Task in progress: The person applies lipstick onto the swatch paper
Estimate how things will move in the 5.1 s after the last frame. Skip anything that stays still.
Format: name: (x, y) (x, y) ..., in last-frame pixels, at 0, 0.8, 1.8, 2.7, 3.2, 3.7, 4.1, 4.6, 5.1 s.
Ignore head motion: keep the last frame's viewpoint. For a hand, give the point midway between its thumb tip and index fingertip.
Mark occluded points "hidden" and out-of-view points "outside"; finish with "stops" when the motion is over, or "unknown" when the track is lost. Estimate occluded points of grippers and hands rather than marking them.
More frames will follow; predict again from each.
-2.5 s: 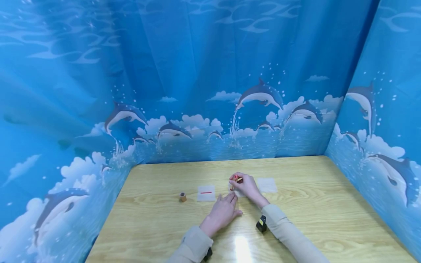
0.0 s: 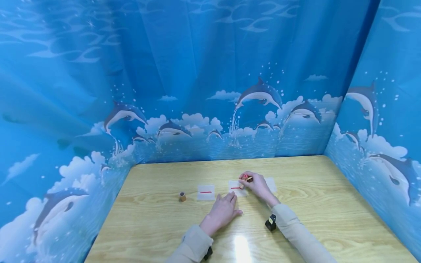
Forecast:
rose-gold lipstick tube: (246, 181) (254, 178) (261, 179) (273, 178) (275, 176) (274, 175) (268, 176) (264, 178) (265, 179)
right hand: (239, 180) (250, 175) (257, 176) (269, 174) (272, 171) (269, 171) (263, 173) (259, 176) (259, 176)

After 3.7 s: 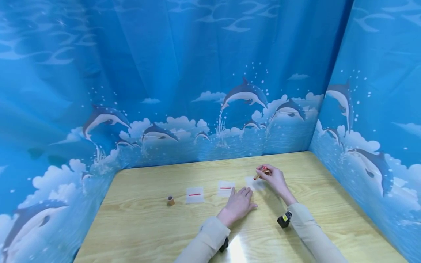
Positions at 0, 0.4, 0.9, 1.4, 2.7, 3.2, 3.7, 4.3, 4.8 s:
rose-gold lipstick tube: (261, 174) (256, 175) (252, 178) (253, 178) (260, 176) (262, 177) (264, 177) stops
right hand: (256, 170) (251, 172) (247, 176) (247, 176) (254, 175) (256, 175) (258, 175) (261, 173) (262, 172)

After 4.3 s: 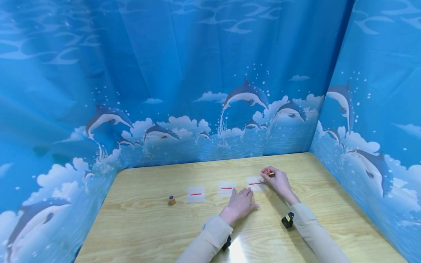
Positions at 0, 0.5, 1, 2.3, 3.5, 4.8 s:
rose-gold lipstick tube: (267, 177) (267, 177) (267, 177) (255, 175) (237, 179) (226, 190)
left hand: (255, 199) (255, 199) (255, 199) (240, 187) (233, 180) (225, 185)
right hand: (262, 173) (263, 173) (264, 173) (251, 173) (238, 180) (227, 192)

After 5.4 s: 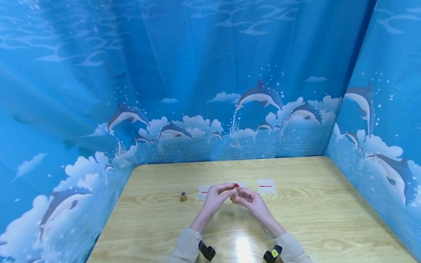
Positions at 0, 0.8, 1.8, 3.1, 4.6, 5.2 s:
left hand: (236, 187) (235, 185) (235, 188) (217, 178) (183, 193) (186, 192)

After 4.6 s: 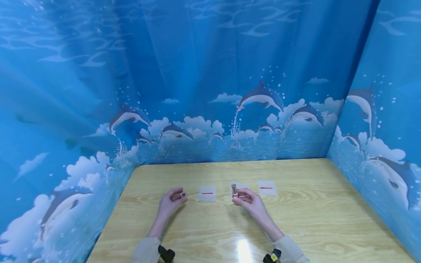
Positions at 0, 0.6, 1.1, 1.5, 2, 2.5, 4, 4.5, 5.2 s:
rose-gold lipstick tube: (234, 193) (235, 193) (233, 193) (232, 194) (230, 194) (228, 195) (231, 197) (231, 198) (226, 199)
rose-gold lipstick cap: (184, 197) (184, 193) (193, 189) (202, 189) (210, 187) (219, 188) (228, 187) (228, 188) (224, 191)
left hand: (183, 194) (186, 193) (195, 188) (204, 188) (212, 188) (221, 188) (230, 185) (230, 186) (225, 187)

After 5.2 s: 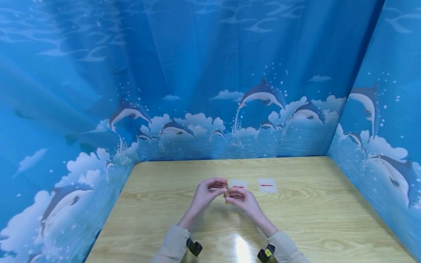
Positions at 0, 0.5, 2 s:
rose-gold lipstick tube: (227, 197) (222, 200) (190, 199)
rose-gold lipstick cap: (226, 188) (222, 192) (188, 193)
left hand: (226, 185) (223, 189) (189, 192)
right hand: (226, 195) (222, 199) (188, 200)

